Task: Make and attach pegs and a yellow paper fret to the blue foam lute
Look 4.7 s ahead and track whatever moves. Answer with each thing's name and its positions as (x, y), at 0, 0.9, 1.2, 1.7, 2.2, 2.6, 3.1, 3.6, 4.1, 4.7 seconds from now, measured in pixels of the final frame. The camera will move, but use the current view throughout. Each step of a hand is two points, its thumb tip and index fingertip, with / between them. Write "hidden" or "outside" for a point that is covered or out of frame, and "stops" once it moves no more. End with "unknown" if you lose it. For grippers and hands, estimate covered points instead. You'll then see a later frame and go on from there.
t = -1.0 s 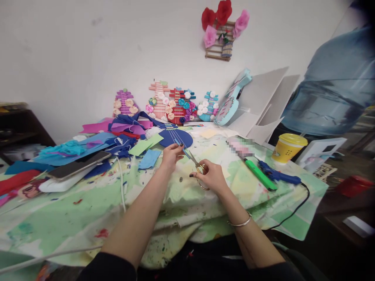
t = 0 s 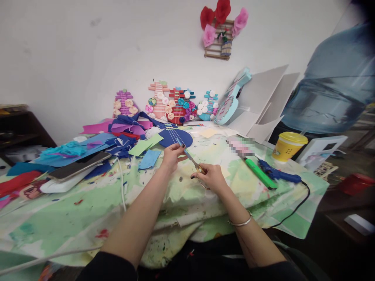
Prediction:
left hand: (187, 146)/(184, 148) (188, 147)/(186, 148) (189, 148)/(186, 148) (188, 147)/(187, 147) (189, 147)/(189, 148) (190, 149)/(191, 147) (194, 156)/(193, 148) (196, 157)/(191, 149) stops

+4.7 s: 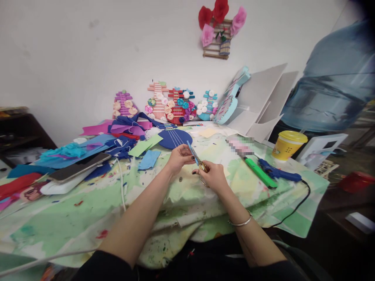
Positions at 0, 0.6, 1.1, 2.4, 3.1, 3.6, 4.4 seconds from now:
gold-handled scissors: (200, 164) (200, 163) (200, 163) (200, 163) (208, 158) (206, 159) (199, 165)
left hand: (196, 157)/(191, 150) (199, 161)/(195, 155) (199, 162)/(196, 156) (200, 166)/(199, 156) (198, 161)/(196, 155) (192, 155)/(191, 150) (188, 149)/(185, 147)
right hand: (194, 169)/(201, 172) (195, 169)/(198, 169) (196, 169)/(198, 171) (196, 169)/(197, 169) (202, 162)/(203, 162) (202, 163)/(203, 163) (195, 171)/(199, 169)

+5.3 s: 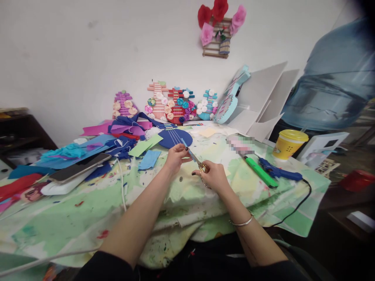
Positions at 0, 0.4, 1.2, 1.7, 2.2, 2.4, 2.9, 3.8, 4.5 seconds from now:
gold-handled scissors: (199, 164) (199, 164) (199, 165) (199, 164) (200, 164) (200, 164) (200, 165) (205, 160) (200, 164)
right hand: (193, 171)/(200, 169) (194, 169)/(200, 169) (194, 169)/(200, 169) (193, 170)/(201, 167) (193, 171)/(201, 169) (194, 170)/(202, 170) (194, 170)/(203, 174) (199, 163)/(203, 167) (194, 169)/(201, 167)

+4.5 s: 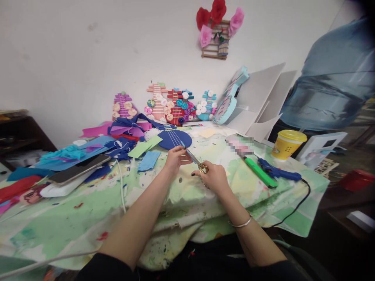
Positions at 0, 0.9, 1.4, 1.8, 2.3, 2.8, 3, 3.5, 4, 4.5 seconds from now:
gold-handled scissors: (199, 165) (201, 165) (204, 161) (201, 159) (196, 155) stops
light blue paper strip: (188, 154) (191, 155) (185, 149) (183, 147) stops
right hand: (194, 170)/(201, 168) (195, 169)/(203, 171) (198, 165)/(205, 170) (197, 163)/(201, 170) (194, 157)/(194, 166) (193, 157)/(196, 167) stops

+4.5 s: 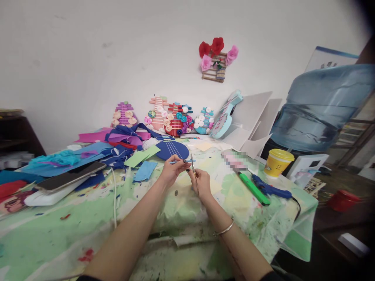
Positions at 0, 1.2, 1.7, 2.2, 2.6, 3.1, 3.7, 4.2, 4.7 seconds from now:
gold-handled scissors: (193, 169) (207, 167) (210, 168) (214, 169) (218, 171) stops
light blue paper strip: (180, 162) (170, 157) (164, 157) (164, 157) (169, 149) (187, 155) (179, 182) (174, 179) (170, 181)
blue foam lute: (172, 149) (172, 149) (172, 149) (177, 146) (184, 143) (181, 185) (165, 200) (170, 184) (182, 178)
left hand: (186, 161)/(180, 162) (168, 156)/(165, 155) (167, 156)/(164, 156) (168, 154)/(162, 150) (172, 150)/(164, 140) (181, 155)/(187, 154) (176, 180)/(180, 183) (178, 174)/(176, 168) (179, 161)/(180, 160)
right hand: (188, 170)/(193, 180) (208, 168)/(211, 166) (185, 153)/(186, 155) unknown

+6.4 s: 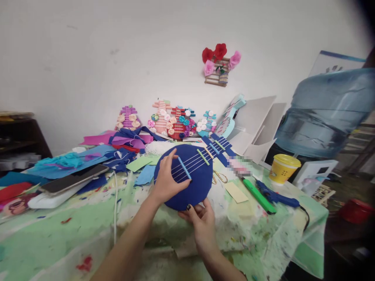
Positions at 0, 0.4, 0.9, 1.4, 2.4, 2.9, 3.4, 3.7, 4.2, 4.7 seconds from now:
light blue paper strip: (184, 168) (200, 161) (201, 164) (201, 166) (202, 165) (202, 165) (193, 160) (181, 156) (180, 164) (182, 169)
blue foam lute: (186, 174) (189, 171) (188, 174) (187, 175) (188, 175) (188, 176) (183, 174) (164, 169) (161, 176) (161, 176)
left hand: (187, 178)/(178, 150) (204, 173)/(195, 146) (204, 175)/(198, 151) (203, 175)/(198, 156) (205, 176)/(199, 155) (205, 175)/(199, 156) (198, 171)/(184, 149) (190, 166)/(174, 146) (186, 173)/(177, 153) (190, 177)/(182, 160)
right hand: (188, 203)/(194, 189) (190, 205)/(197, 189) (190, 208)/(198, 191) (188, 209)/(197, 191) (189, 209)/(196, 192) (189, 209)/(196, 192) (186, 200)/(191, 189) (178, 177)/(181, 176) (214, 173)/(218, 172) unknown

